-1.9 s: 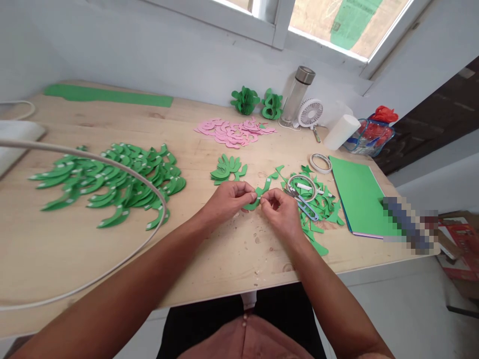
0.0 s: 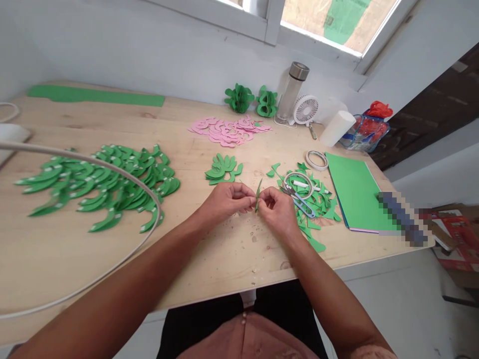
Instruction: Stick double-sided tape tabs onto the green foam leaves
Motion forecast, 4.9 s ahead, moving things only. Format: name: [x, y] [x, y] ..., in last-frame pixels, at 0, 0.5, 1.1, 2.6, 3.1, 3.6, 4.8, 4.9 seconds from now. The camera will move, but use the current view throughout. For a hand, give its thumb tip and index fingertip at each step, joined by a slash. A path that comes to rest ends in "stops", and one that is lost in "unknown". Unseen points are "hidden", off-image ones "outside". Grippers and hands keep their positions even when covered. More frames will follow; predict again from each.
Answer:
right hand: [259, 202]/[260, 205] [259, 201]/[259, 206] [261, 200]/[258, 205] [260, 197]/[258, 199] [261, 199]/[260, 201] [262, 195]/[260, 197] stops

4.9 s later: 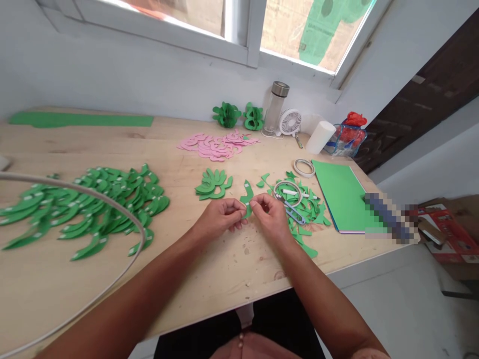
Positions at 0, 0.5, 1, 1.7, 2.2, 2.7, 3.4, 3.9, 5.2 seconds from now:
curved green foam leaf: [248, 199] [241, 192] [240, 192] [241, 193] [241, 192] [241, 192] [239, 191] [240, 190] [245, 188]
left hand: [250, 213]/[245, 215] [245, 209]/[240, 210] [243, 207]/[239, 208] [241, 208]/[240, 208] [240, 208]/[240, 208] [242, 207]/[240, 208] [242, 204]/[239, 206] [245, 205]/[241, 206] [245, 205]/[243, 209]
right hand: [252, 203]/[251, 208] [283, 189]/[279, 189] [277, 193]/[275, 195] [278, 192]/[275, 195] [278, 191]/[276, 195] [279, 191]/[277, 194] [262, 196]/[259, 197] [249, 200]/[246, 205] [251, 201]/[249, 205]

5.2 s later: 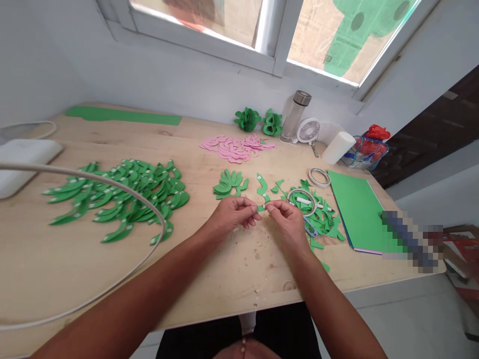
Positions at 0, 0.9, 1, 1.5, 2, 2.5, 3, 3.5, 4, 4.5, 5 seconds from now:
curved green foam leaf: [263, 192] [263, 191] [264, 190] [261, 191] [258, 191] [257, 188] [257, 190] [256, 189] [254, 184] stops
left hand: [261, 209]/[258, 213] [262, 209]/[260, 214] [261, 209]/[260, 214] [261, 208]/[260, 212] [259, 205]/[258, 209] [257, 203]/[256, 208] [254, 201]/[252, 205] stops
right hand: [268, 207]/[265, 210] [264, 211]/[259, 212] [264, 210]/[258, 212] [265, 210]/[257, 209] [265, 212]/[255, 203] [264, 213]/[254, 202] stops

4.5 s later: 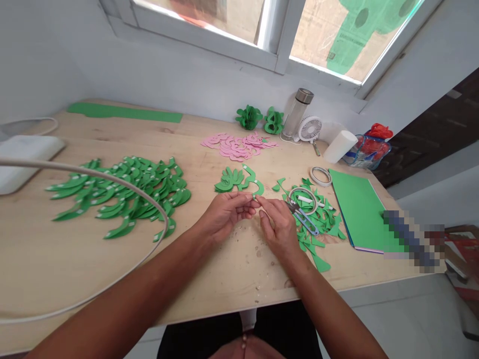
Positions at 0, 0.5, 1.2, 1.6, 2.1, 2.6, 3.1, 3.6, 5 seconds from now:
curved green foam leaf: [255, 182] [254, 181] [267, 189] [272, 192] [268, 193] [261, 197] [256, 198] [265, 210] [267, 214]
left hand: [256, 197]/[257, 200] [255, 199]/[254, 201] [263, 204]/[260, 207] [266, 209]/[263, 212] [267, 210]/[264, 211] [263, 201]/[257, 193] [263, 203]/[257, 198] [266, 213]/[265, 212] [267, 213]/[266, 212]
right hand: [263, 213]/[254, 197] [264, 214]/[253, 198] [265, 207]/[264, 207] [265, 209]/[269, 217] [270, 206]/[267, 212] [266, 211]/[267, 220] [263, 214]/[261, 222] [268, 208]/[265, 214] [271, 207]/[270, 211]

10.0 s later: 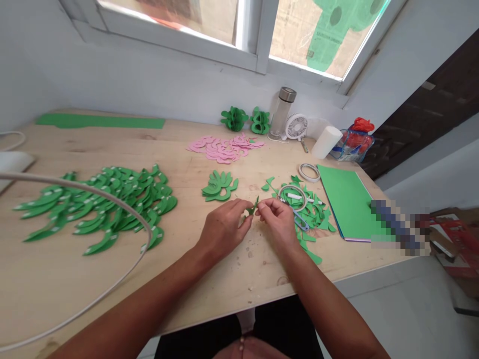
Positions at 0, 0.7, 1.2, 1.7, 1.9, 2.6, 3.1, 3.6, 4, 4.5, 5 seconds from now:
curved green foam leaf: [252, 209] [253, 211] [253, 211] [254, 212] [254, 212] [247, 207] [248, 213] [242, 209] stops
right hand: [259, 204]/[258, 211] [260, 204]/[260, 202] [261, 202]/[259, 200] [260, 202]/[258, 201] [261, 202]/[257, 200] [261, 205]/[260, 204] [258, 207]/[256, 207] [290, 193]/[287, 191] [290, 199]/[286, 199] [285, 201]/[282, 200] [285, 202]/[280, 201]

